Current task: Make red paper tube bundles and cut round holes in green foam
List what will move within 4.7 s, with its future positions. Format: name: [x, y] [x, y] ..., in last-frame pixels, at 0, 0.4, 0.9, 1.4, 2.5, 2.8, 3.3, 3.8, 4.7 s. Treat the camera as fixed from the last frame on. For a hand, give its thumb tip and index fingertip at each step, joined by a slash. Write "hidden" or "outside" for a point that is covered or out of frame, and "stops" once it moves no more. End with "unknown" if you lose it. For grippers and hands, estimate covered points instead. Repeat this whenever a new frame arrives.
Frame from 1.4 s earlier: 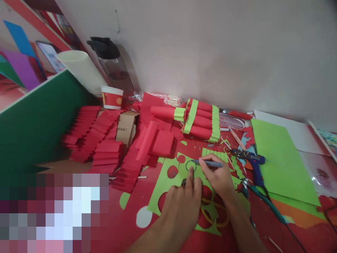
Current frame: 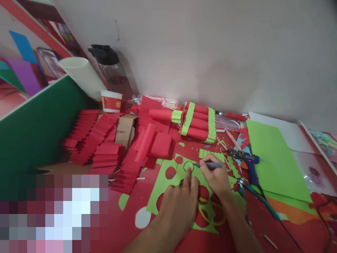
gray marker pen: [209, 164] [214, 163] [217, 163] [219, 163] [305, 174] [299, 172] [278, 168] [242, 172] [245, 158]
green foam sheet with round holes: [179, 184] [198, 192] stops
left hand: [188, 196]/[191, 186] [186, 185]/[190, 179] [185, 168]/[190, 164] [188, 171]/[191, 168] [211, 154]/[209, 151] [210, 152]/[212, 148] [207, 157]/[209, 151] [206, 172]/[202, 170] [227, 163]/[223, 161]
right hand: [200, 162]/[203, 167] [206, 159]/[201, 157] [211, 160]/[204, 157] [214, 161]/[206, 159] [296, 163]/[280, 159] [289, 161]/[276, 161] [266, 162]/[257, 161] [236, 176]/[229, 170] unknown

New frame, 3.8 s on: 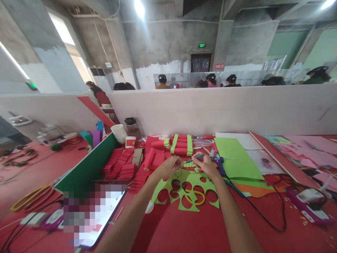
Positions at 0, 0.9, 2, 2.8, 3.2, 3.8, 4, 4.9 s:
left hand: [182, 165]/[182, 166] [192, 158]/[193, 159] [195, 153]/[197, 151] [191, 153]/[191, 149] [197, 166]/[195, 154] [187, 157]/[186, 156] [183, 156]/[182, 156] [191, 157]/[189, 160]

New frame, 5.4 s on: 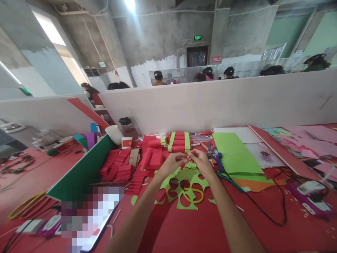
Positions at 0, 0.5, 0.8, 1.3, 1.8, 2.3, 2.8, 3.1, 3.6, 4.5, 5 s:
green foam sheet with round holes: [181, 184] [181, 184] [181, 184] [181, 184] [181, 184] [181, 184] [181, 184] [181, 184] [181, 184] [176, 186] [173, 187]
left hand: [190, 161]/[190, 159] [188, 158]/[187, 159] [185, 157]/[186, 156] [187, 159]/[189, 157] [187, 159]/[189, 162] [186, 158]/[190, 158] [187, 158]/[187, 161] [178, 156]/[181, 156] [149, 151]/[153, 146] [172, 171]/[174, 170] [168, 167]/[172, 166]
right hand: [188, 153]/[188, 156] [186, 155]/[187, 156] [186, 157]/[185, 156] [187, 157]/[190, 155] [187, 160]/[188, 158] [189, 156]/[191, 154] [188, 159]/[190, 157] [187, 158]/[186, 153] [188, 164]/[187, 163] [186, 169]/[183, 166] [186, 169]/[186, 167]

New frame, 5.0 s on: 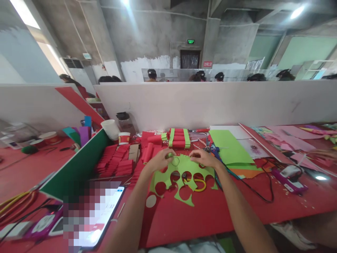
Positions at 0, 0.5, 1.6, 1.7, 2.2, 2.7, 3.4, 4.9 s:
green foam sheet with round holes: [181, 176] [176, 182] [166, 153] [167, 150] [158, 147] [152, 146] [155, 148] [151, 148]
yellow-handled scissors: [190, 182] [190, 182] [201, 172] [205, 172] [194, 160] [192, 158] [186, 158] [180, 159]
left hand: [173, 158]/[176, 158] [178, 161]/[178, 162] [166, 144]/[163, 143] [165, 143]/[161, 145] [168, 143]/[164, 141] [165, 141]/[164, 141] [171, 143]/[170, 143] [171, 143]/[171, 144]
right hand: [190, 160]/[189, 159] [186, 153]/[185, 153] [199, 178]/[191, 158] [204, 178]/[194, 158] [195, 169]/[188, 158] [188, 161]/[185, 165] [180, 159]/[179, 160] [174, 161]/[176, 162]

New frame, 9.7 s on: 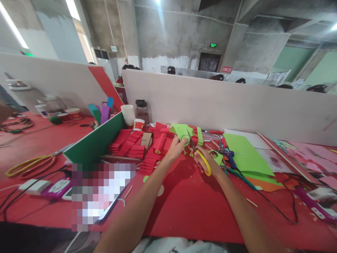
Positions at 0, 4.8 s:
green foam sheet with round holes: [183, 132] [189, 135]

